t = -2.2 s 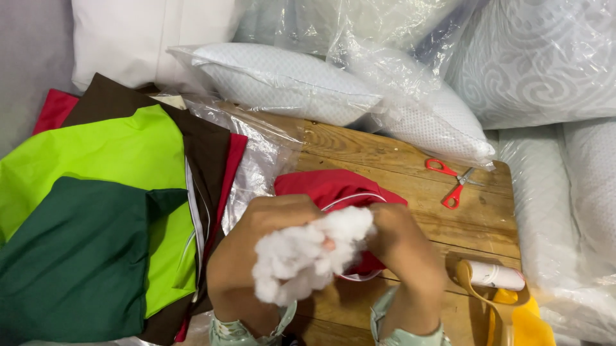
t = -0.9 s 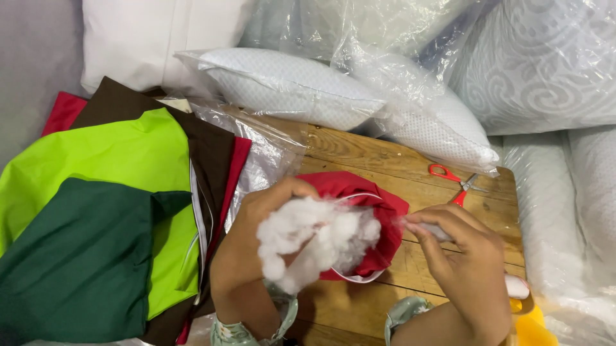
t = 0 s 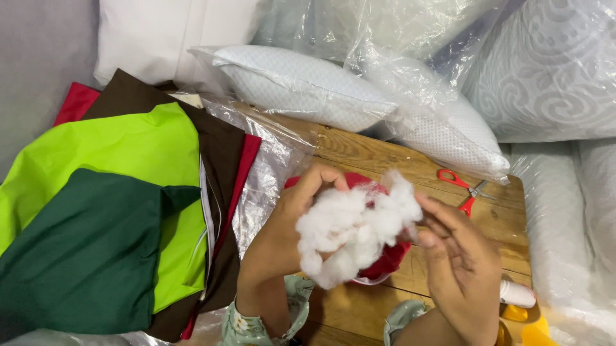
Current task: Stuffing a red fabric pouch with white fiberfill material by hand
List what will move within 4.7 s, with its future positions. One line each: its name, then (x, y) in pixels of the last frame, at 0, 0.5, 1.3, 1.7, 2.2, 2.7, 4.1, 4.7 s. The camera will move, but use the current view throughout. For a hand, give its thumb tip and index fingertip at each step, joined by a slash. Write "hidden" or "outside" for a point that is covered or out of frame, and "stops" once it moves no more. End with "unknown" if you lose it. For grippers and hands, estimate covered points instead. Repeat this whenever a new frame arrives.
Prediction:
white fiberfill clump: (348, 231) (318, 243) (298, 227) (343, 231) (271, 209) (303, 210) (315, 249) (307, 216)
left hand: (350, 239)/(343, 198) (318, 235)/(321, 205) (312, 208)/(284, 181) (357, 221)/(342, 189) (287, 183)/(265, 160) (330, 211)/(311, 165) (344, 243)/(339, 211) (307, 208)/(321, 172)
right hand: (422, 234)/(423, 199) (443, 232)/(444, 232) (373, 239)/(371, 193) (375, 248)/(390, 220) (408, 214)/(413, 218) (349, 233)/(354, 238) (429, 232)/(430, 231) (339, 231)/(335, 228)

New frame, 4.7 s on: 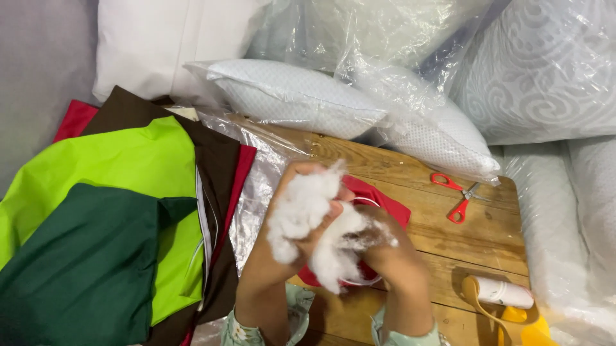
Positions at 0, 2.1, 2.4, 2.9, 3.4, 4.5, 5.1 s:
white fiberfill clump: (308, 219) (278, 249) (309, 249) (344, 248) (343, 243) (314, 254) (342, 267)
left hand: (308, 210)/(321, 176) (329, 243)/(305, 203) (341, 238)/(330, 211) (370, 261)/(363, 218) (364, 243)/(360, 216) (350, 245)/(355, 219) (378, 268)/(374, 256)
right hand: (339, 235)/(336, 231) (394, 247)/(403, 250) (343, 233)/(342, 225) (378, 252)/(382, 234) (405, 242)/(416, 235) (440, 237)/(449, 225) (402, 259)/(394, 255)

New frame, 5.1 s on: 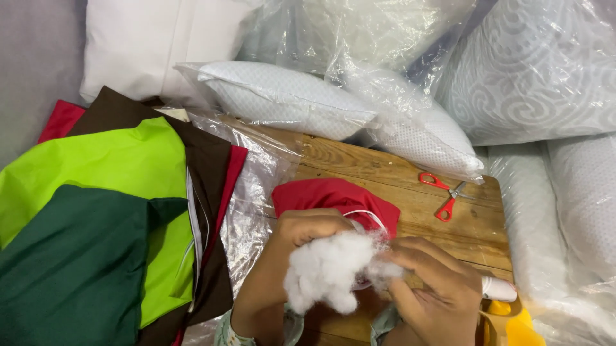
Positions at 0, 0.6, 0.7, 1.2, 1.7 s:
white fiberfill clump: (329, 269) (300, 258) (294, 248) (345, 257) (302, 232)
left hand: (363, 269)/(359, 257) (318, 241)/(324, 233) (319, 236)/(323, 226) (371, 269)/(366, 227) (332, 237)/(321, 203)
right hand: (387, 260)/(379, 256) (454, 252)/(434, 242) (477, 247)/(459, 227) (392, 262)/(387, 240) (356, 241)/(349, 247)

